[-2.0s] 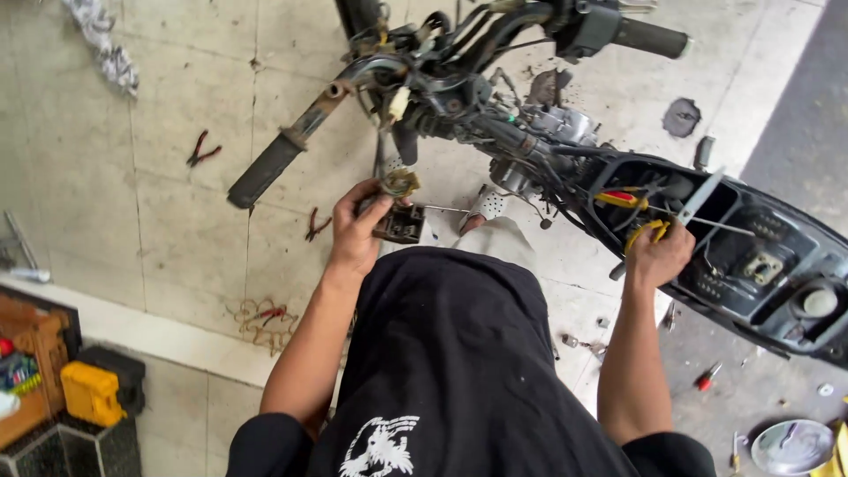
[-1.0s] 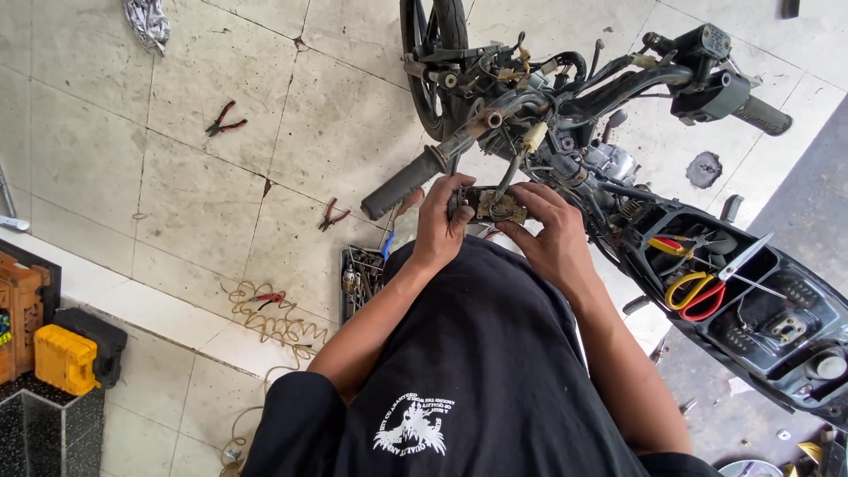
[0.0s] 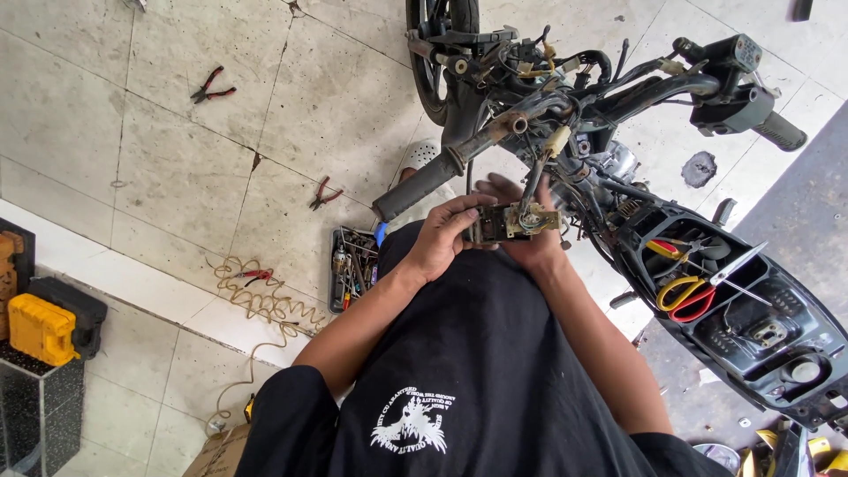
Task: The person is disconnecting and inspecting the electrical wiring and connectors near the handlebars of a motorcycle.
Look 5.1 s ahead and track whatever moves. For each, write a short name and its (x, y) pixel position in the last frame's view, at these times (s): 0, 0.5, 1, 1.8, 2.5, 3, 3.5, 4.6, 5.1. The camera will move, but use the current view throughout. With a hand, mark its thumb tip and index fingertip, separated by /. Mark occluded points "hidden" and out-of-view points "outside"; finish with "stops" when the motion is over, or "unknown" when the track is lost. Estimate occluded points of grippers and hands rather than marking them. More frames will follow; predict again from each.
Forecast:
black handlebar switch housing: (493, 224) (502, 233) (487, 238) (481, 241) (468, 244) (447, 236) (452, 233) (517, 251) (536, 247)
yellowish wired switch contact plate: (533, 220) (527, 214) (526, 212) (526, 212) (526, 212) (526, 212) (526, 212) (558, 216) (564, 202)
left hand: (479, 209)/(494, 197) (478, 216)/(494, 199) (469, 234)/(479, 210) (466, 234)/(477, 216) (463, 242)/(472, 206) (457, 253)/(441, 198) (476, 244)/(458, 198) (528, 232)/(538, 213) (546, 225)/(555, 207)
right hand: (546, 177)/(492, 176) (513, 177)/(474, 194) (499, 179)/(469, 193) (491, 186)/(464, 196) (500, 215)/(493, 210) (447, 197)/(441, 201) (457, 181)/(441, 194) (551, 243)/(549, 231) (589, 251)/(591, 243)

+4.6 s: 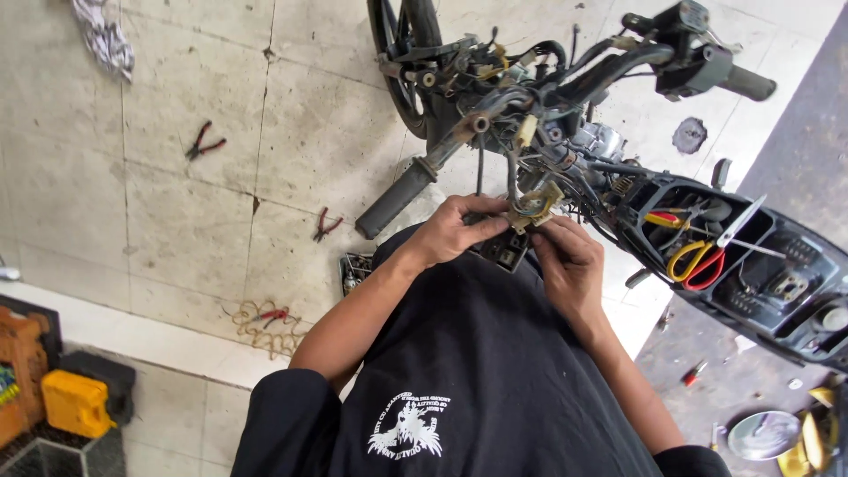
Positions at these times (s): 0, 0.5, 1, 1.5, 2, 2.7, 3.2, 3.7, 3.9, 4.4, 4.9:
black handlebar switch housing: (504, 246) (520, 239) (518, 240) (512, 239) (508, 245) (505, 246) (502, 244) (499, 243) (499, 241) (491, 231) (492, 233)
yellowish wired switch contact plate: (535, 205) (538, 191) (547, 194) (543, 194) (538, 196) (533, 199) (517, 207) (506, 203) (503, 203) (495, 192) (500, 191)
left hand: (510, 226)/(516, 206) (525, 216)/(531, 197) (527, 213)/(530, 196) (521, 215)/(524, 200) (518, 226)/(517, 205) (509, 223)/(511, 213) (498, 211)/(508, 205) (498, 207)/(509, 201) (499, 203)/(511, 200) (495, 191)/(506, 188) (495, 188)/(509, 189)
right hand: (533, 232)/(529, 222) (568, 234)/(568, 226) (538, 221)/(547, 217) (522, 214)/(533, 208) (507, 214)/(518, 213) (513, 219)/(550, 166) (502, 211)/(516, 188) (508, 210)/(504, 210) (506, 212)/(502, 212) (504, 202)/(493, 198) (510, 201)/(500, 197)

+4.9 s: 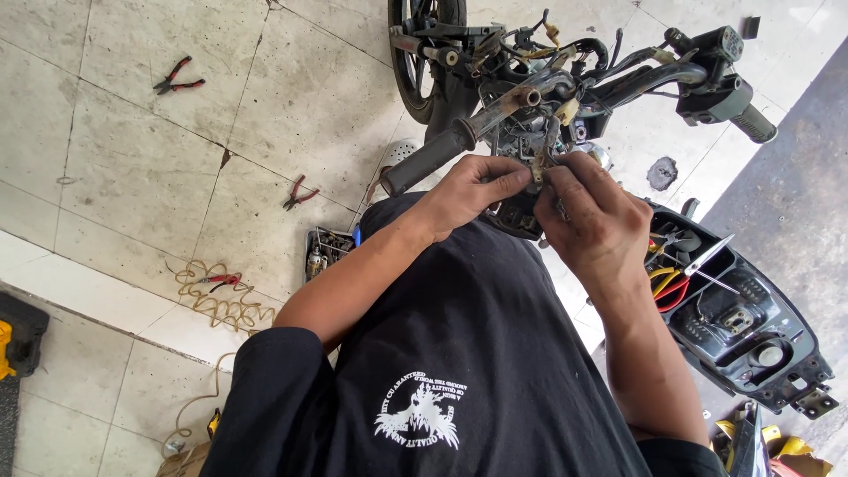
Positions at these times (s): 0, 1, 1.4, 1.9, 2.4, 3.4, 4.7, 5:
black handlebar switch housing: (518, 215) (511, 221) (506, 223) (503, 226) (503, 216) (502, 213) (511, 208) (499, 211)
yellowish wired switch contact plate: (541, 171) (530, 179) (525, 180) (519, 183) (525, 173) (522, 166) (535, 166) (529, 181)
left hand: (533, 168)/(542, 173) (525, 179)/(531, 185) (522, 181)/(531, 188) (512, 187)/(518, 194) (509, 170)/(519, 186) (507, 170)/(523, 175) (516, 171)/(528, 162) (490, 209)/(500, 171)
right hand: (553, 181)/(546, 174) (540, 190)/(533, 187) (534, 194)/(527, 190) (528, 193)/(521, 189) (531, 180)/(529, 171) (528, 175)/(529, 169) (538, 176)/(547, 163) (531, 199)/(534, 188)

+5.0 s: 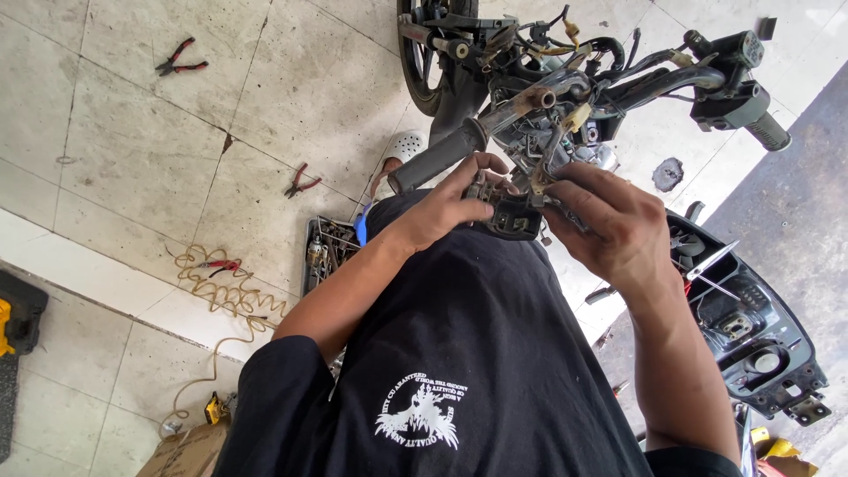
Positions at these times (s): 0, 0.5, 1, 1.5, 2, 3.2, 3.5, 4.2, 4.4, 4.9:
black handlebar switch housing: (507, 212) (495, 227) (478, 226) (492, 226) (548, 237) (512, 226) (532, 228) (532, 222) (530, 212) (510, 193)
yellowish wired switch contact plate: (541, 184) (528, 198) (585, 208) (503, 186) (557, 199) (524, 191) (537, 197) (555, 191) (558, 187) (546, 183)
left hand: (498, 210)/(510, 171) (498, 214)/(502, 188) (488, 196)/(492, 203) (489, 202)/(495, 202) (546, 217)/(553, 209) (506, 202)/(508, 199) (529, 207)/(525, 202) (533, 199)/(533, 191) (531, 192)/(527, 179) (511, 181)/(518, 170)
right hand: (542, 203)/(545, 192) (523, 217)/(524, 208) (573, 228)/(564, 221) (578, 110)/(592, 98) (573, 85)/(576, 90) (587, 113)/(602, 101) (597, 94)/(599, 96) (569, 202)/(565, 160) (551, 198)/(552, 158) (520, 198)/(534, 161)

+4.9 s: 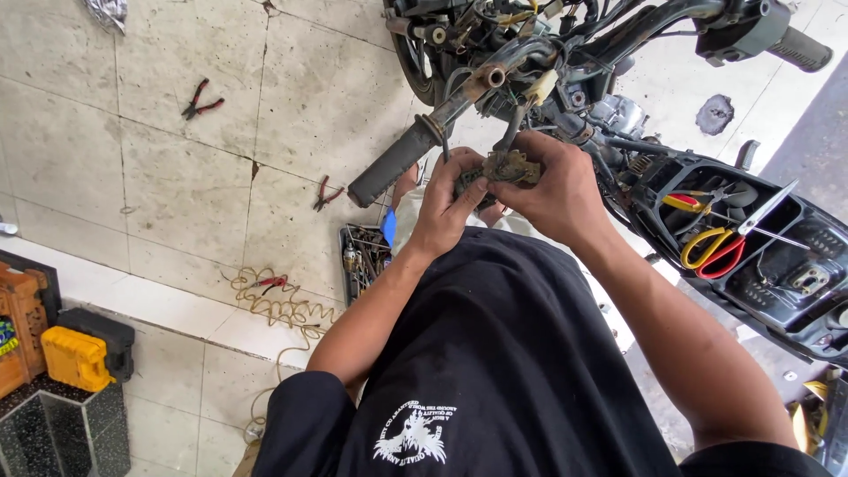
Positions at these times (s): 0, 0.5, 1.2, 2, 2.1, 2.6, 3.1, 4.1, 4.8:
black handlebar switch housing: (477, 184) (475, 175) (485, 173) (482, 171) (482, 170) (470, 162) (465, 159) (491, 165) (520, 147)
yellowish wired switch contact plate: (511, 168) (512, 170) (503, 170) (500, 167) (501, 167) (494, 163) (497, 165) (524, 168) (555, 145)
left hand: (477, 172)/(485, 158) (480, 183)/(441, 136) (484, 166)/(485, 145) (479, 166)/(481, 142) (481, 168)/(481, 136) (479, 180)/(460, 139) (479, 176)/(465, 149) (505, 182)/(486, 146) (540, 163)/(513, 127)
right hand: (485, 189)/(496, 148) (487, 188)/(498, 154) (496, 184)/(500, 156) (497, 184)/(508, 157) (495, 184)/(506, 161) (494, 179)/(526, 150) (488, 188)/(521, 154) (806, 453)/(802, 446) (695, 312)/(697, 316)

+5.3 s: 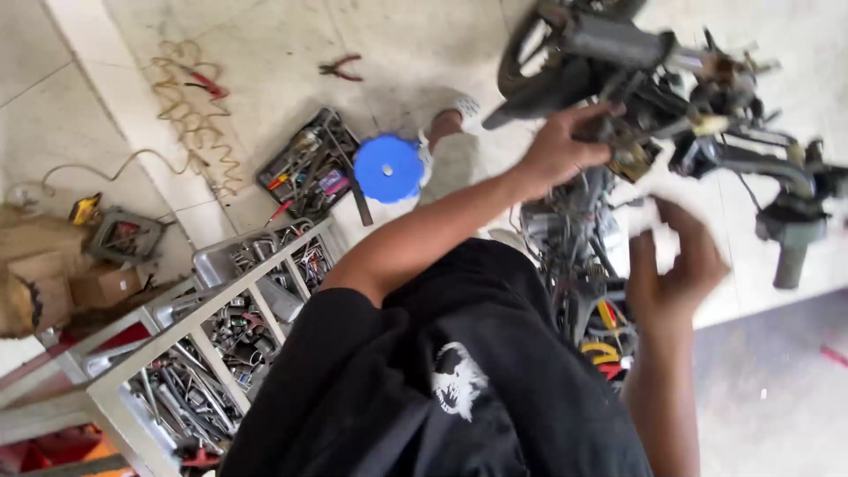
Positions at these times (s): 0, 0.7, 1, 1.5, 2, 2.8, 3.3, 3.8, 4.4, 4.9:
black handlebar switch housing: (603, 133) (590, 114) (594, 109) (607, 95) (603, 102) (594, 112) (581, 117) (585, 121) (580, 121) (590, 103)
yellowish wired switch contact plate: (632, 159) (613, 127) (611, 115) (604, 127) (614, 133) (619, 141) (621, 132) (625, 129) (620, 130) (602, 130)
left hand: (606, 158)/(618, 109) (590, 121)/(565, 80) (604, 109)/(586, 69) (603, 104)/(583, 71) (607, 117)/(603, 95) (599, 136)/(597, 128) (595, 132)/(584, 123) (593, 136)/(584, 127) (593, 145)/(576, 130) (603, 119)/(594, 105)
right hand: (651, 228)/(660, 204) (605, 146)/(624, 123) (586, 137)/(616, 121) (593, 137)/(610, 134) (597, 146)/(619, 138) (618, 153)/(637, 144) (620, 137)/(626, 150) (627, 135)/(627, 158) (629, 134)/(627, 162) (600, 136)/(613, 156)

